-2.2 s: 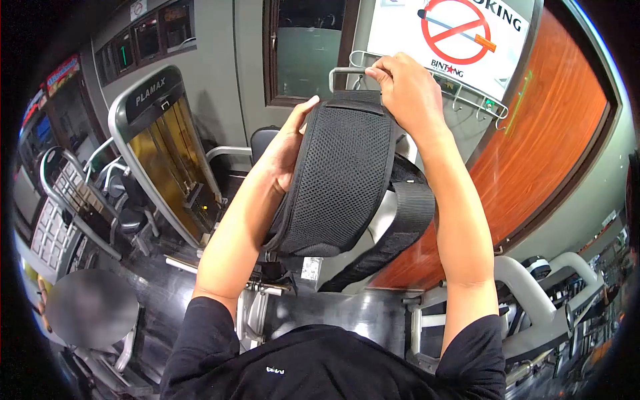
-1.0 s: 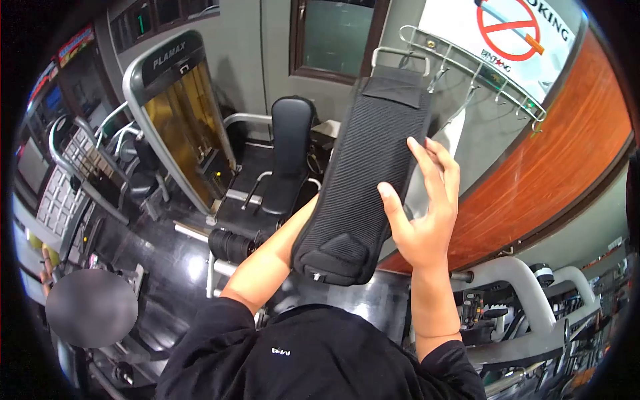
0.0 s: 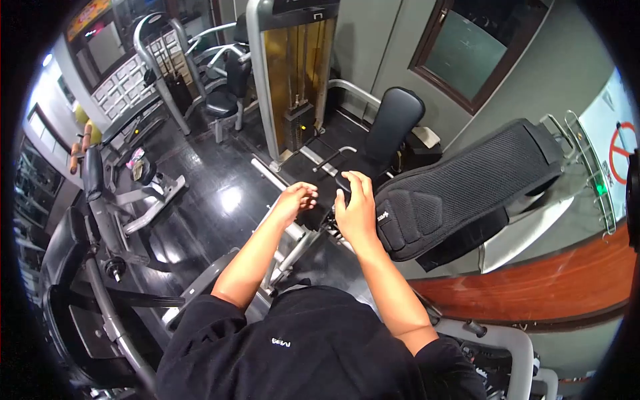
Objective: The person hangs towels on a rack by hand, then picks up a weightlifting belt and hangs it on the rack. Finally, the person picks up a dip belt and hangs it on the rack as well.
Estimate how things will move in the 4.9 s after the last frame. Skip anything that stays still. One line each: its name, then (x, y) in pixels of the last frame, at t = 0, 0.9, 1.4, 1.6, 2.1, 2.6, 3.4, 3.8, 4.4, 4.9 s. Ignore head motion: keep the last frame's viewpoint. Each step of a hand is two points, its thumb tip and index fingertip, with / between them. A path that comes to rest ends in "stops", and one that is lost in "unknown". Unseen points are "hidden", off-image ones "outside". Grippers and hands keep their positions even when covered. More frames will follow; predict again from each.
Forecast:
black padded ankle strap with D-rings: (315, 203) (294, 197) (280, 169) (272, 154) (314, 137) (481, 222) (550, 301) (558, 255) (554, 206) (548, 202)
left hand: (308, 189)/(313, 189) (287, 198)/(288, 196) (269, 173)/(271, 172) (271, 168)/(274, 158) (305, 173)/(311, 147) (406, 258)/(411, 229) (526, 301)/(537, 273) (565, 237)/(559, 228) (551, 208)/(530, 187) (515, 227)/(508, 205)
right hand: (341, 192)/(347, 175) (306, 182)/(307, 185) (293, 150)/(295, 153) (283, 141)/(285, 141) (334, 123)/(343, 111) (498, 213)/(515, 198) (580, 271)/(578, 269) (590, 224)/(590, 215) (584, 171)/(584, 169) (582, 212)/(586, 207)

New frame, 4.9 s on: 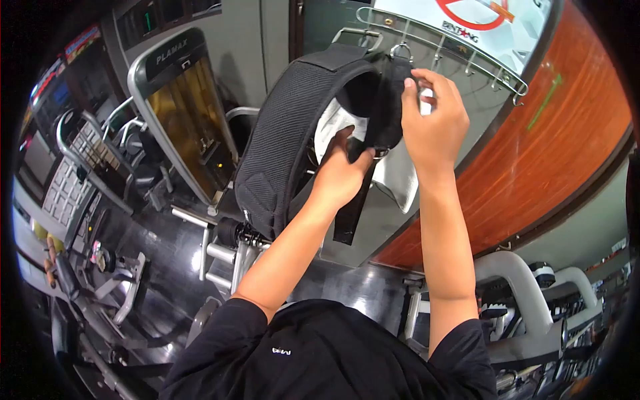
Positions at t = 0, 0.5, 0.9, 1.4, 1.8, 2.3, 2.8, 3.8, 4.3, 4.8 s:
black padded ankle strap with D-rings: (228, 233) (228, 233) (228, 233) (228, 233) (228, 234) (213, 220) (181, 196) (238, 163) (370, 188) (410, 142)
left hand: (368, 151)/(354, 135) (266, 212)/(264, 203) (202, 214)/(199, 210) (213, 228)/(211, 224) (225, 236)/(224, 235) (210, 215)/(212, 210) (180, 182)/(181, 172) (218, 119)/(216, 94) (372, 143)/(379, 129) (416, 114)/(398, 88)
right hand: (415, 81)/(417, 73) (263, 161)/(256, 145) (205, 209)/(199, 192) (221, 213)/(218, 205) (222, 225)/(219, 217) (211, 206)/(206, 199) (179, 177)/(183, 172) (247, 144)/(256, 139) (398, 156)/(405, 134) (434, 94)/(431, 98)

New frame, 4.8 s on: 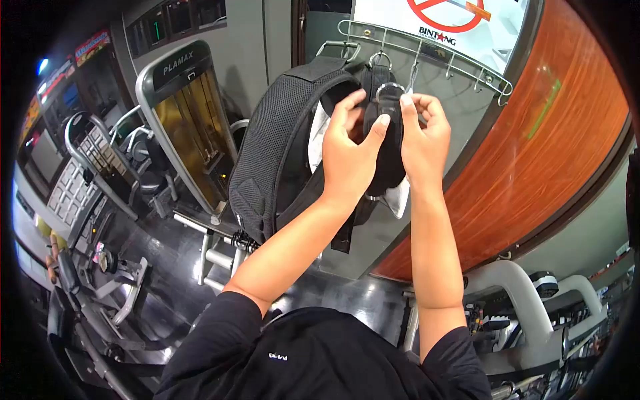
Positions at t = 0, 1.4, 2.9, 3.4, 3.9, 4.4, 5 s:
black padded ankle strap with D-rings: (386, 145) (373, 105) stops
black wrist strap with metal lifting hooks: hidden hidden (246, 227) (251, 227) (247, 228) (221, 205) (168, 169)
left hand: (387, 117)/(371, 93) (329, 146)/(330, 118) (240, 231)/(237, 229) (244, 235)/(238, 231) (239, 232)/(234, 232) (214, 201)/(215, 204) (156, 159)/(159, 159)
right hand: (406, 97)/(406, 102) (366, 95)/(372, 82) (253, 232)/(258, 230) (258, 235)/(265, 240) (254, 229)/(260, 234) (222, 208)/(227, 212) (177, 178)/(174, 168)

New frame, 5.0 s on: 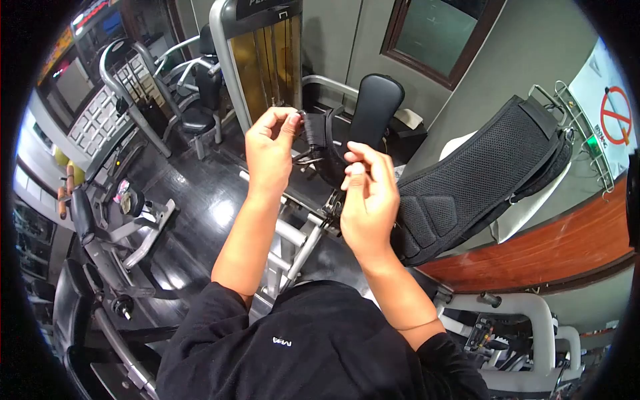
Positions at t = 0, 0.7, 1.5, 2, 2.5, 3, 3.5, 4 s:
black wrist strap with metal lifting hooks: (328, 142) (520, 174) (595, 251) (609, 258) (610, 224) (596, 220) (597, 199) (590, 181)
left hand: (296, 115)/(300, 117) (503, 111)/(506, 117) (590, 233)/(581, 232) (592, 265)/(572, 261) (602, 233)/(601, 206) (594, 190)/(595, 180) (595, 180)/(598, 169) (592, 161)/(590, 150)
right hand: (355, 165)/(352, 148) (527, 178)/(536, 138) (598, 252)/(603, 246) (616, 267)/(621, 262) (615, 228)/(619, 224) (600, 223)/(605, 222) (600, 202)/(602, 190) (594, 177)/(590, 172)

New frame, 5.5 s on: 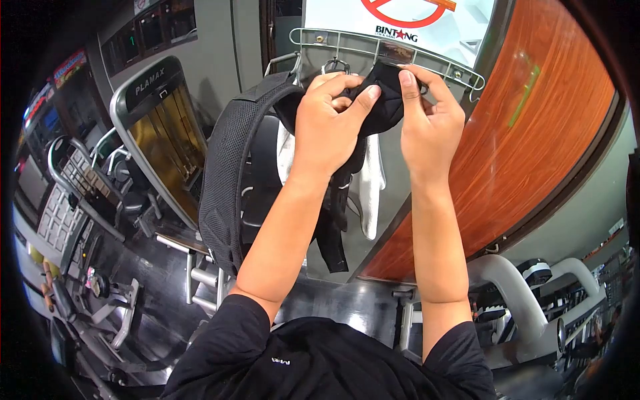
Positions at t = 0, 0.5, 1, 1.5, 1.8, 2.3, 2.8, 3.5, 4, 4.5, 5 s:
black wrist strap with metal lifting hooks: (384, 102) (382, 127) (371, 116) stops
left hand: (375, 93)/(363, 86) (370, 94)/(355, 87) (369, 69)/(362, 60) (362, 80)/(358, 70) (355, 99)/(354, 86) (288, 141)/(288, 120) (164, 205)/(160, 193) (206, 238)/(206, 234) (222, 242)/(225, 239) (221, 240)/(221, 237) (222, 253)/(225, 246)
right hand: (403, 78)/(402, 74) (391, 81)/(393, 79) (383, 61)/(388, 62) (386, 68)/(387, 63) (384, 91)/(386, 77) (325, 120)/(328, 102) (171, 206)/(167, 186) (215, 242)/(214, 234) (227, 241)/(231, 238) stops

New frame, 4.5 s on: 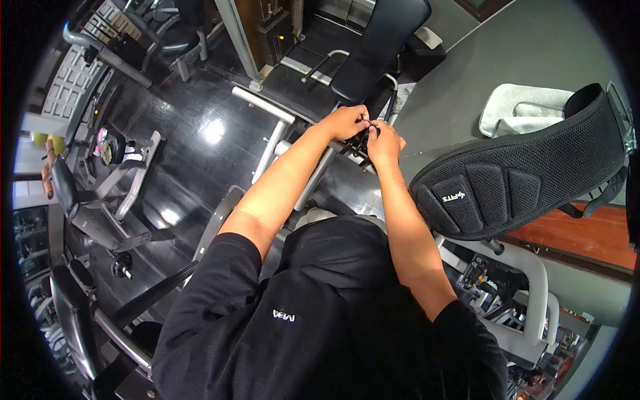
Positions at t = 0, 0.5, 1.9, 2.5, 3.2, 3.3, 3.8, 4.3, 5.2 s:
black wrist strap with metal lifting hooks: (361, 140) (369, 142) (389, 121) (579, 218) (609, 268) (610, 266) (615, 230) (616, 213) (618, 213)
left hand: (364, 126)/(364, 120) (357, 142)/(361, 134) (388, 116)/(376, 98) (602, 222)/(606, 210) (619, 266)/(621, 258) (621, 263)/(622, 256) (628, 222)/(629, 207) unknown
right hand: (372, 127)/(373, 124) (381, 128)/(381, 126) (436, 96)/(430, 95) (615, 215)/(610, 210) (620, 272)/(620, 266) (621, 267)/(619, 262) (631, 229)/(625, 224) unknown

